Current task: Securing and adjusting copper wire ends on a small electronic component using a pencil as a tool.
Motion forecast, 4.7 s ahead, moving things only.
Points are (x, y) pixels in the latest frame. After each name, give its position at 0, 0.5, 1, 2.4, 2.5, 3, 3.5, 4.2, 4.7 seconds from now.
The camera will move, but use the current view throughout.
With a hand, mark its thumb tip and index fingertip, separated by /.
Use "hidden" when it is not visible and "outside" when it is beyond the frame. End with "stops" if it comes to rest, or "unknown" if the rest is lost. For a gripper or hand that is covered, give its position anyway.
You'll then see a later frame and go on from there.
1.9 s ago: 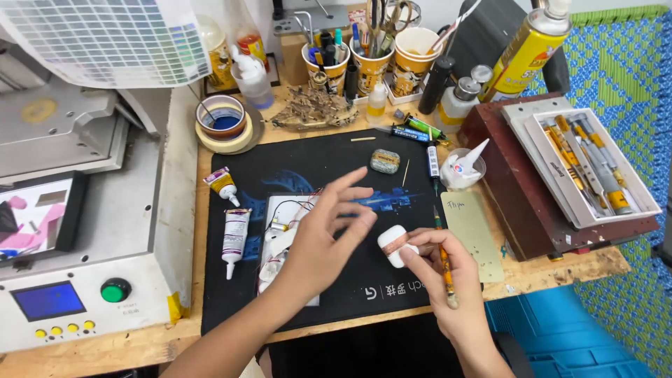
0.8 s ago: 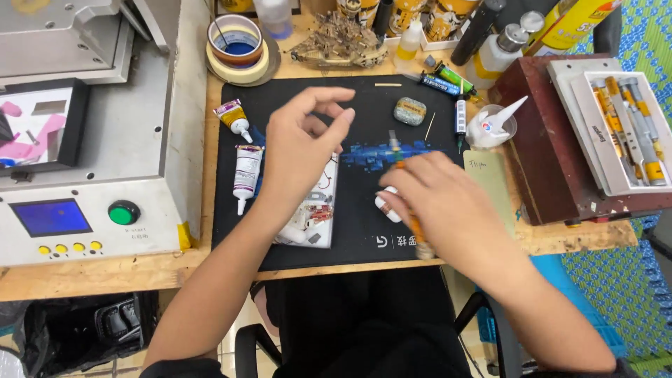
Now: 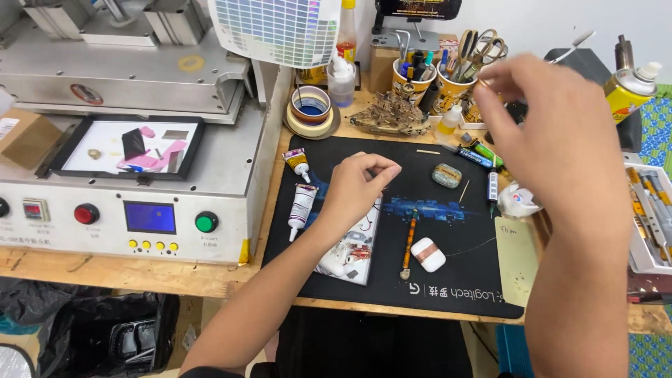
white earbud case wrapped in copper wire: (427, 254) (427, 254) (427, 254) (427, 254) (427, 254) (439, 252) (473, 260) stops
left hand: (396, 169)/(399, 171) (404, 184)/(403, 190) (409, 193)/(410, 196) (385, 189)/(383, 180) (387, 189)/(388, 181) (424, 201)/(428, 189) (469, 275)/(487, 242) (465, 282)/(485, 240) (465, 280)/(486, 242)
right hand: (485, 93)/(486, 86) (438, 51)/(434, 50) (571, 70)/(554, 100) (449, 297)/(462, 299) (433, 294)/(464, 286) (434, 270)/(468, 276) (462, 296)/(522, 293) (489, 284)/(500, 274) (487, 287)/(498, 283)

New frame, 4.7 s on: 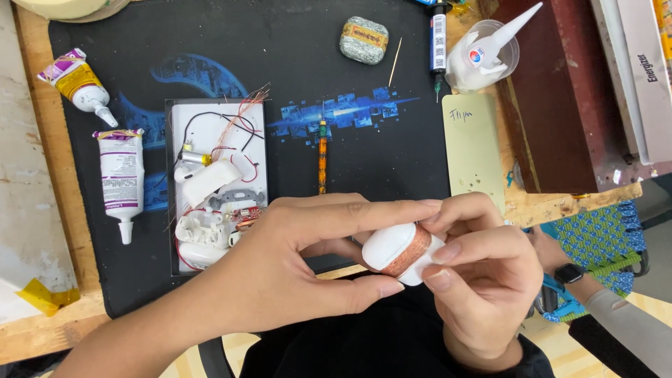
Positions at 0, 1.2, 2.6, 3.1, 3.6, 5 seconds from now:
white earbud case wrapped in copper wire: (404, 252) (394, 249) (379, 211) (317, 137) (345, 178) (349, 186)
left hand: (395, 284)/(427, 207) (388, 271)/(422, 201) (373, 230)/(398, 147) (329, 173)/(326, 87) (349, 206)/(357, 150) outside
right hand: (432, 269)/(448, 258) (420, 269)/(436, 257) (413, 252)/(453, 180) (387, 277)/(374, 264) outside/(325, 367) (203, 116)/(232, 117)

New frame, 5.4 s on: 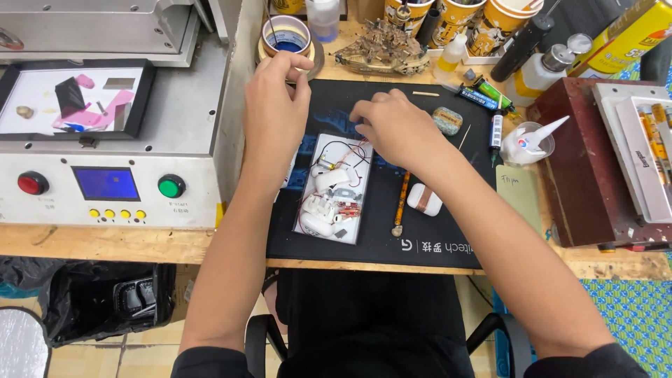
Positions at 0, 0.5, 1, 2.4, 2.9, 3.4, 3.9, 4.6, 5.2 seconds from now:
left hand: (299, 78)/(311, 70) (289, 85)/(301, 74) (267, 72)/(281, 61) (374, 233)/(378, 232) (369, 235)/(372, 235) (238, 249)/(227, 236) (380, 252)/(366, 231) (293, 228)/(294, 224) (294, 209)/(297, 205)
right hand: (359, 127)/(355, 120) (332, 136)/(320, 132) (370, 109)/(373, 106) (409, 258)/(408, 215) (406, 282)/(413, 291) (413, 240)/(418, 242) (400, 237)/(405, 239) (381, 162)/(392, 157) (370, 139)/(375, 135)

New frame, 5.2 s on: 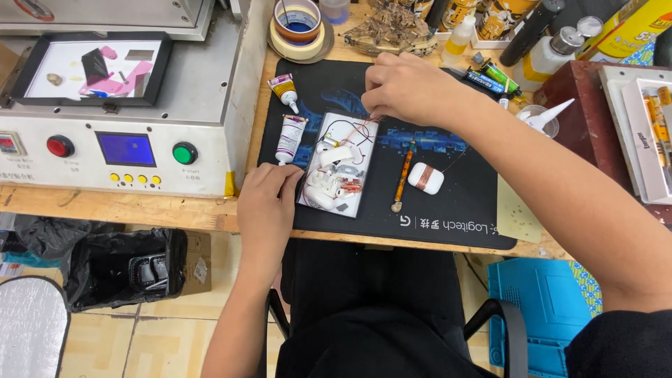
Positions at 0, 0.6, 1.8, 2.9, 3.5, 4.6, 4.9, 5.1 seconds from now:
white earbud case wrapped in copper wire: (425, 177) (425, 177) (425, 177) (446, 169) (422, 116) (392, 157) (375, 171) (375, 173)
orange pencil-like tool: (403, 175) (403, 175) (403, 175) (403, 175) (403, 175) (588, 287) (581, 285) (587, 280)
left hand: (296, 175)/(299, 171) (288, 184)/(288, 176) (411, 205)/(424, 150) (441, 184)/(457, 151) (421, 138)/(428, 105) (393, 171)/(398, 137) (377, 186)/(381, 149) (376, 188)/(380, 152)
right hand: (374, 114)/(379, 110) (373, 112)/(377, 110) (427, 300)/(419, 287) (460, 208)/(472, 187) (452, 184)/(456, 170) (641, 283)/(562, 254) (552, 237)/(556, 235) (560, 232)/(556, 235)

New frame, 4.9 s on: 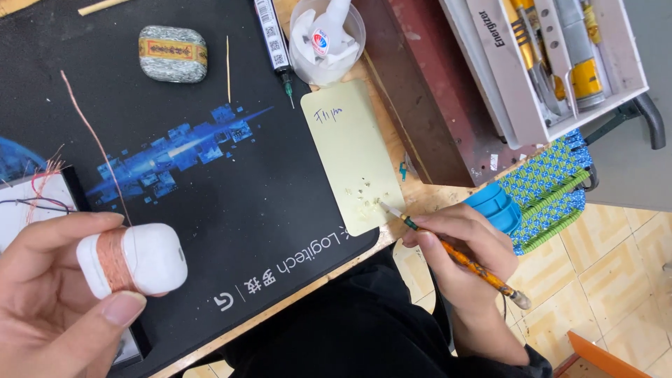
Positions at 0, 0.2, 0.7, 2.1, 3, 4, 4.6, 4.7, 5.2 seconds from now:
white earbud case wrapped in copper wire: (131, 260) (132, 264) (131, 265) (138, 267) (133, 270) (154, 228) (163, 232) stops
orange pencil-like tool: (464, 260) (470, 253) (472, 255) (476, 257) (481, 261) (209, 219) stops
small white glue tube: (334, 19) (334, 19) (334, 19) (334, 19) (334, 19) (334, 19) (369, 84) (378, 99) (445, 224)
white pointed glue cap: outside outside outside outside outside outside (361, 71) (365, 90) (388, 219)
left hand: (142, 297)/(112, 220) (141, 301)/(115, 223) (140, 302)/(113, 223) (146, 302)/(122, 224) (140, 310)/(113, 226) (143, 266)/(124, 213) (166, 270)/(133, 222) (163, 273)/(129, 220) outside
right hand: (415, 228)/(418, 221) (422, 216)/(419, 217) (420, 216)/(417, 218) (424, 216)/(420, 218) (432, 221)/(428, 225) (342, 89)/(321, 45) outside outside (474, 235)/(495, 218)

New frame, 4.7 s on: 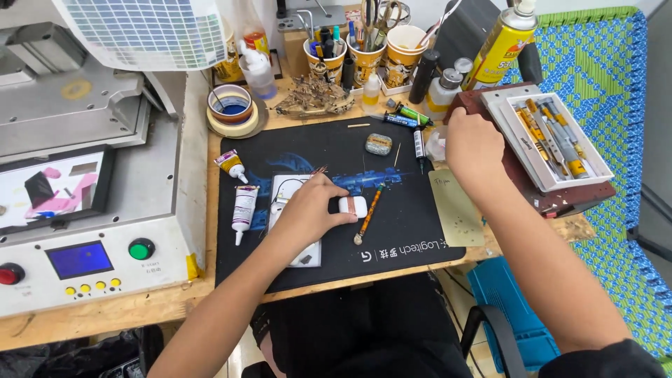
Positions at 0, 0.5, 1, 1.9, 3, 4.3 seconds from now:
small white glue tube: (475, 156) (500, 174) (495, 258) (482, 240) (479, 243) (476, 246)
white pointed glue cap: (471, 151) (479, 175) (481, 248) (469, 209) hidden hidden
left hand: (352, 219)/(345, 194) (408, 234)/(400, 199) (484, 252)/(484, 243) (479, 224)/(478, 216) (471, 232)/(472, 232) (467, 235)/(471, 237)
right hand: (461, 133)/(461, 130) (512, 182)/(520, 177) (491, 266)/(486, 245) (474, 250)/(468, 247) (486, 245)/(492, 239) (484, 246)/(487, 241)

